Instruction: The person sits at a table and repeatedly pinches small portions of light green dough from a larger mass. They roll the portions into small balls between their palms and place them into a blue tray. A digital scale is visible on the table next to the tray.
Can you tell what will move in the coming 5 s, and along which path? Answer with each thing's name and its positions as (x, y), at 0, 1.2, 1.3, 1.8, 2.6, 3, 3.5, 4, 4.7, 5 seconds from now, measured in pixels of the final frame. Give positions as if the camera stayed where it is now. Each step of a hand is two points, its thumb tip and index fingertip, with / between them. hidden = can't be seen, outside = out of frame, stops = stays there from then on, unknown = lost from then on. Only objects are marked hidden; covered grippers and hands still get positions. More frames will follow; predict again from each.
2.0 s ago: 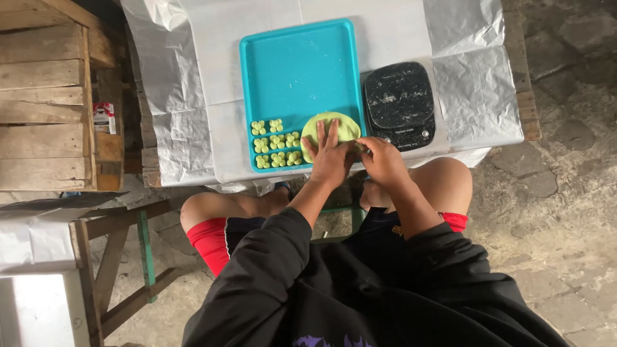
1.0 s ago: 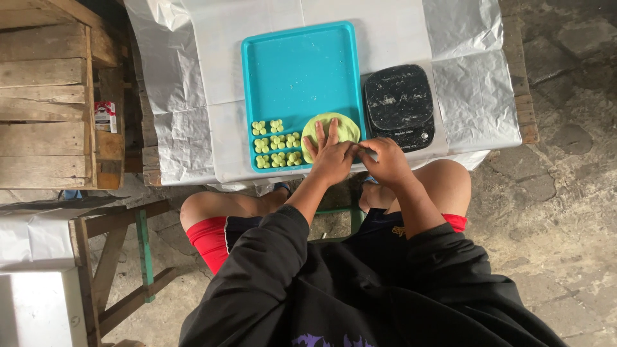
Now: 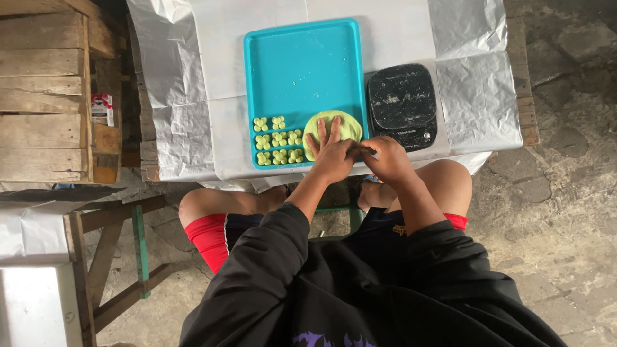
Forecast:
small light green dough ball: hidden (393, 119) (399, 115) (402, 116) hidden hidden hidden hidden (308, 230) (308, 233)
left hand: (362, 149)/(357, 147) (357, 152)/(355, 145) (360, 157)/(358, 142) (358, 167)/(349, 140) (340, 153)/(340, 121) (354, 144)/(347, 117) (367, 150)/(359, 130) (344, 190)/(358, 191) (300, 225)/(315, 206) (306, 225)/(310, 221)
right hand: (361, 153)/(360, 146) (392, 123)/(401, 104) (396, 120)/(405, 100) (400, 120)/(403, 112) (370, 167)/(362, 154) (361, 174)/(355, 160) (358, 173)/(361, 168) (351, 196)/(355, 173) (310, 232)/(304, 229) (305, 243)/(312, 235)

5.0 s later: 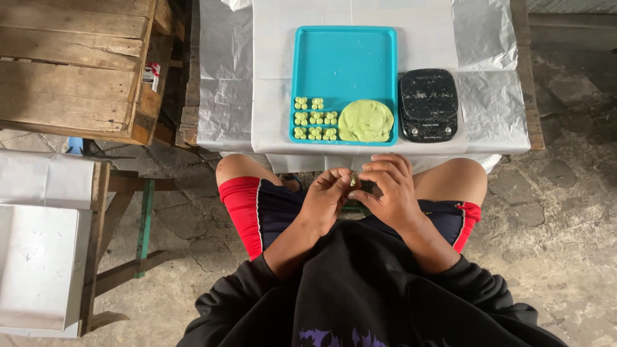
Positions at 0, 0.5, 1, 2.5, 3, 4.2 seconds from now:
small light green dough ball: (353, 180) (353, 182) (358, 177) (365, 189) (363, 188) (363, 182)
left hand: (351, 174)/(354, 172) (342, 178)/(349, 173) (349, 175)/(354, 174) (359, 182)/(364, 182) (354, 184)/(359, 188) (359, 184)/(360, 182)
right hand: (350, 188)/(359, 179) (355, 185)/(354, 181) (359, 179)/(365, 169) (365, 193)/(368, 185) (363, 185)/(363, 179) (370, 185)/(365, 179)

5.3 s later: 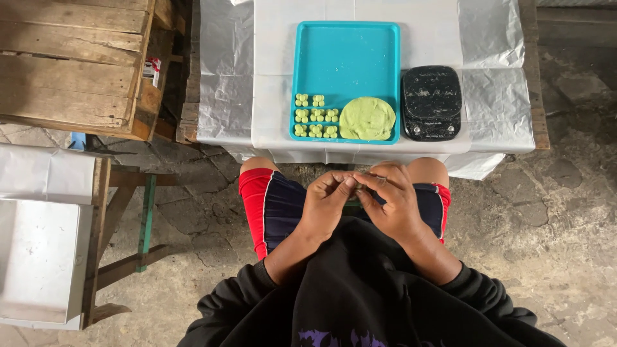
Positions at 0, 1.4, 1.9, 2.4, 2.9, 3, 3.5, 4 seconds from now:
left hand: (353, 177)/(358, 179) (359, 185)/(359, 183) (359, 183)/(363, 182) (356, 181)/(355, 180) (359, 179)/(365, 181) (361, 180)/(367, 180) (371, 189)/(366, 184) (363, 188)/(365, 176)
right hand: (359, 185)/(358, 174) (373, 177)/(368, 173) (366, 181)/(366, 175) (359, 176)/(357, 163) (363, 182)/(360, 176) (366, 180)/(363, 171) (379, 182)/(374, 176) (374, 189)/(375, 178)

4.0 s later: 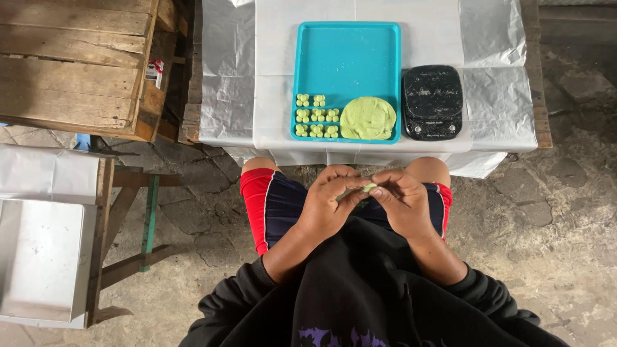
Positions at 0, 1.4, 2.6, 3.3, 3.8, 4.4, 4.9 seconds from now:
small light green dough ball: (369, 187) (364, 179) (359, 174) (359, 176) (363, 179) stops
left hand: (363, 187)/(364, 175) (356, 177)/(363, 174) (353, 173)/(360, 173) (349, 176)/(353, 170) (356, 177)/(364, 174) (362, 184)/(361, 183) (357, 181)/(361, 178)
right hand: (374, 188)/(375, 177) (369, 178)/(368, 171) (364, 179)/(363, 169) (364, 183)/(365, 175) (368, 182)/(366, 173) (374, 180)/(374, 180) (372, 181)/(372, 178)

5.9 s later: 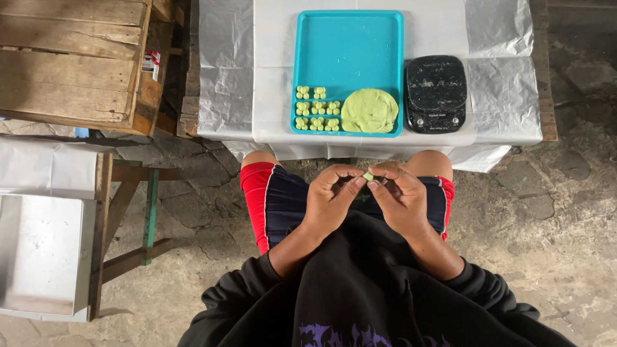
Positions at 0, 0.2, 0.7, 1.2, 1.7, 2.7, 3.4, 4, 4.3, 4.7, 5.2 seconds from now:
small light green dough ball: (368, 175) (370, 176) (368, 177) hidden hidden hidden (334, 186) (332, 114) (331, 94) hidden hidden
left hand: (360, 179)/(361, 172) (358, 178)/(362, 168) (360, 179)/(362, 171) (325, 152)/(367, 145) (312, 164)/(376, 154) (308, 128)/(384, 121) (297, 136)/(357, 137) (321, 153)/(352, 160) (331, 150)/(345, 160) (333, 151)/(345, 163) (341, 157)/(351, 166)
right hand: (370, 179)/(370, 168) (373, 182)/(373, 171) (373, 179)/(375, 168) (343, 194)/(340, 192) (325, 214)/(346, 137) (314, 216)/(331, 157) (330, 195)/(328, 178) (338, 104)/(336, 97) (332, 93)/(330, 88) (330, 96)/(330, 94) (327, 94)/(328, 95)

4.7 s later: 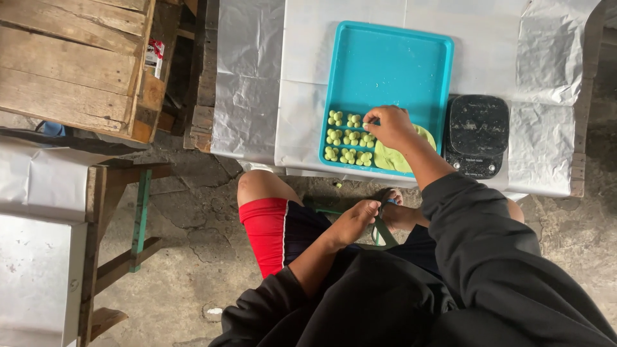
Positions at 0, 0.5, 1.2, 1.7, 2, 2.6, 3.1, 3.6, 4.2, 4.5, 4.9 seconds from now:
left hand: (374, 199)/(379, 204) (378, 201)/(381, 205) (379, 202)/(379, 204) (380, 201)/(380, 211) (381, 205)/(377, 203) (426, 179)/(444, 143) (432, 174)/(438, 149) (434, 179)/(439, 157) (430, 178)/(432, 158) (429, 168)/(428, 158) (431, 169)/(429, 160)
right hand: (367, 125)/(366, 122) (365, 124)/(365, 124) (369, 122)/(369, 119) (379, 120)/(377, 115) (389, 116)/(385, 107) (425, 168)/(429, 166) (437, 177)/(442, 164) (430, 170)/(433, 166) (433, 171)/(431, 160) (439, 169)/(441, 157) (438, 170)/(438, 162)

